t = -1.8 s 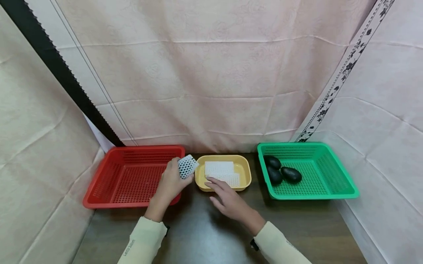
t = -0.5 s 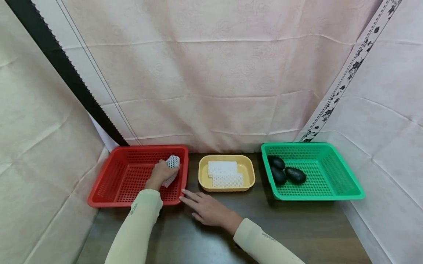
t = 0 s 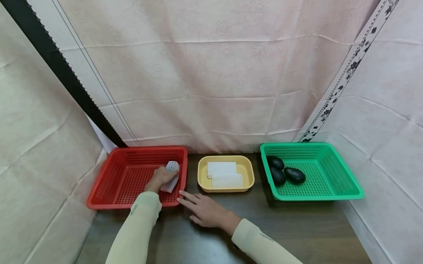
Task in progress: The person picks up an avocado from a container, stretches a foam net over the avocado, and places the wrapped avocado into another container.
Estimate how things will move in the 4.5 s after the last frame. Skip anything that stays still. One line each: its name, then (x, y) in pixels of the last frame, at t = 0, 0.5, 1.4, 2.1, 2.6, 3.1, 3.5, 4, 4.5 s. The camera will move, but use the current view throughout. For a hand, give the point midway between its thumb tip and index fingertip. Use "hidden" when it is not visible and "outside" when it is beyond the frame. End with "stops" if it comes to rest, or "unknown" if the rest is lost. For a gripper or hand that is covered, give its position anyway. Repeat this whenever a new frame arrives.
left hand: (171, 173) (171, 173) (169, 163) (185, 166) (208, 184) (217, 193) (217, 193) (215, 190) (217, 189)
right hand: (182, 209) (181, 211) (183, 210) (211, 200) (235, 192) (255, 185) (266, 180) (279, 173) (285, 168)

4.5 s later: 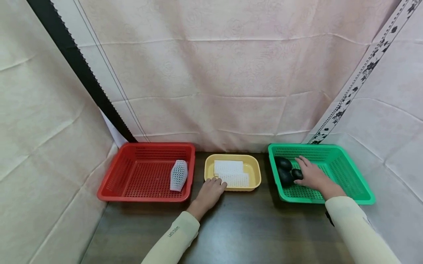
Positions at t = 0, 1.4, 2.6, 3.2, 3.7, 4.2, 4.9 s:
dark green avocado: (298, 175) (297, 175) (299, 168) (295, 169) (288, 174) (276, 181) (256, 203)
right hand: (293, 170) (298, 175) (299, 170) (291, 168) (284, 172) (271, 179) (253, 202)

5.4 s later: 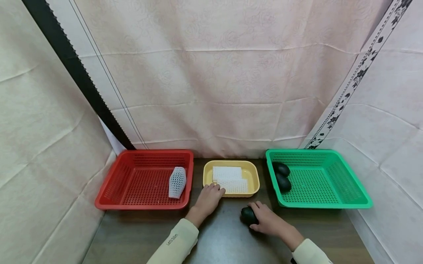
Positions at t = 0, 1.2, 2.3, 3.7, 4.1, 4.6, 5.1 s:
right hand: (247, 216) (244, 217) (245, 210) (246, 186) (247, 187) (251, 183) (250, 182)

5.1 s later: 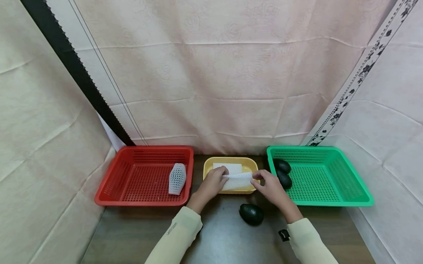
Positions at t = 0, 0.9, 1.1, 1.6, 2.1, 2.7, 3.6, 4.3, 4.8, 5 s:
white foam net sleeve: (237, 180) (239, 182) (240, 183) (244, 184) (241, 188) (236, 192) (240, 192) (235, 193) stops
left hand: (227, 177) (230, 179) (233, 179) (240, 182) (237, 181) (230, 176) (238, 183) (230, 180) (236, 186) (237, 188)
right hand: (250, 180) (246, 180) (246, 183) (243, 185) (241, 188) (244, 195) (241, 191) stops

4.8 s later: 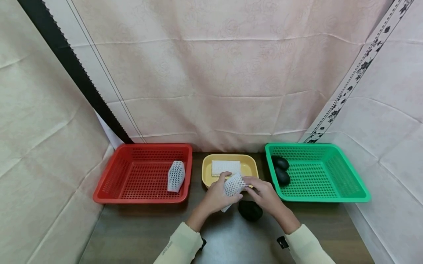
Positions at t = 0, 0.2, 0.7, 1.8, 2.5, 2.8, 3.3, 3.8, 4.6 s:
dark green avocado: (251, 210) (251, 210) (251, 210) (250, 210) (250, 207) (253, 200) (257, 189) (257, 180) (245, 185)
left hand: (235, 184) (236, 185) (231, 186) (227, 186) (224, 185) (223, 184) (224, 185) (224, 185) (226, 187)
right hand: (240, 187) (240, 188) (246, 187) (247, 208) (247, 205) (249, 199) (254, 188) (255, 181) (242, 186)

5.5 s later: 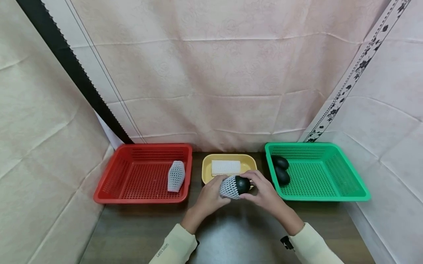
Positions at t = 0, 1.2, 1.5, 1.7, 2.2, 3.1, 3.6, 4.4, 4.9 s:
right hand: (239, 186) (238, 187) (238, 188) (238, 188) (237, 191) (247, 186) stops

